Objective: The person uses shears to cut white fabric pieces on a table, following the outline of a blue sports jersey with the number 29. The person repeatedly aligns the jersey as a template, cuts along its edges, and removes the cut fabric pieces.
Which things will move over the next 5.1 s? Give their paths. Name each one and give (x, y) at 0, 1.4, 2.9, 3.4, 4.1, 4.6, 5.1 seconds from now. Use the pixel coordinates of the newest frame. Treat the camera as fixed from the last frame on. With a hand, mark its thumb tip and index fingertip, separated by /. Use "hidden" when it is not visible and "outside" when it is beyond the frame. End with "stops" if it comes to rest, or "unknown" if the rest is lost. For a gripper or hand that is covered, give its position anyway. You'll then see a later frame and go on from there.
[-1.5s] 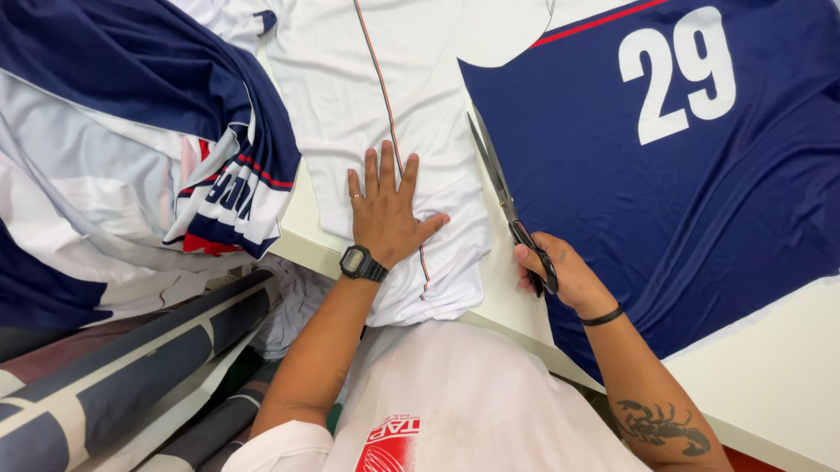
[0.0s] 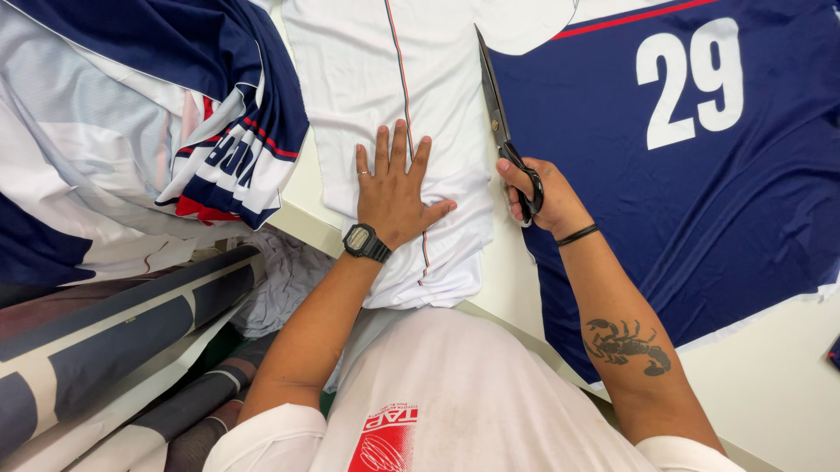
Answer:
large black-handled shears: (504, 142) (537, 209) (490, 95) (488, 70) (475, 17) outside (628, 241)
white fabric piece with thin stripe: (400, 131) (406, 107) (404, 116) (405, 122) (401, 125) (401, 130) (281, 337)
blue number 29 jersey panel: (682, 164) (682, 164) (682, 164) (682, 164) (682, 164) (682, 164) (699, 146)
left hand: (451, 207)/(425, 138) (420, 139)/(376, 72) (422, 153)/(372, 88) (423, 157)/(373, 90) (424, 159)/(372, 93) (439, 188)/(389, 119) (318, 356)/(305, 326)
right hand: (499, 157)/(511, 184) (526, 263)/(545, 255) (493, 100)/(494, 142) (490, 73)/(494, 118) (469, 9)/(477, 65) outside/(468, 28) (594, 275)/(637, 270)

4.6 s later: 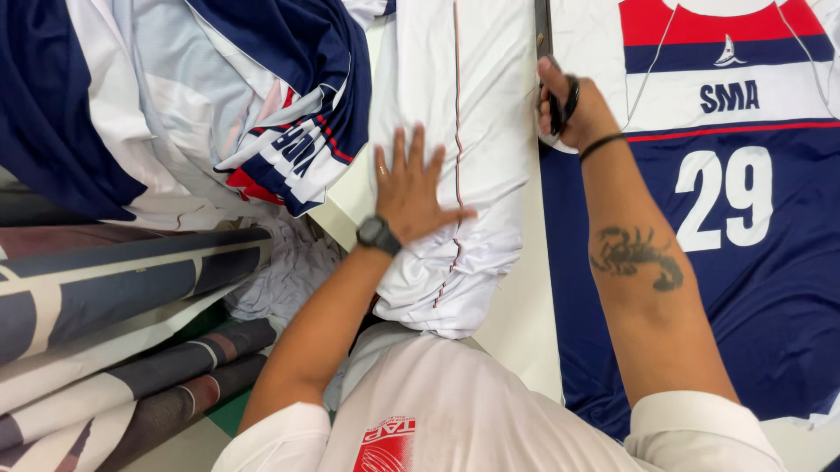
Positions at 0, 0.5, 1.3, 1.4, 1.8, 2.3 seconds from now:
large black-handled shears: (546, 55) (637, 322) (701, 432) (710, 420) (626, 399) (780, 277)
white fabric piece with thin stripe: (453, 164) (284, 326) hidden hidden hidden hidden
blue number 29 jersey panel: (715, 210) (722, 249) (664, 309) (628, 316) (615, 308) (651, 225)
left hand: (473, 225)/(444, 151) (313, 354)/(309, 321) (428, 291)/(400, 256) (412, 300)/(377, 280) (498, 179)/(510, 131) (581, 113)/(594, 48)
right hand: (531, 52)/(539, 92) (598, 347)/(640, 353) (652, 447)/outside (661, 437)/(686, 464) (601, 430)/(641, 444) (728, 311)/(774, 325)

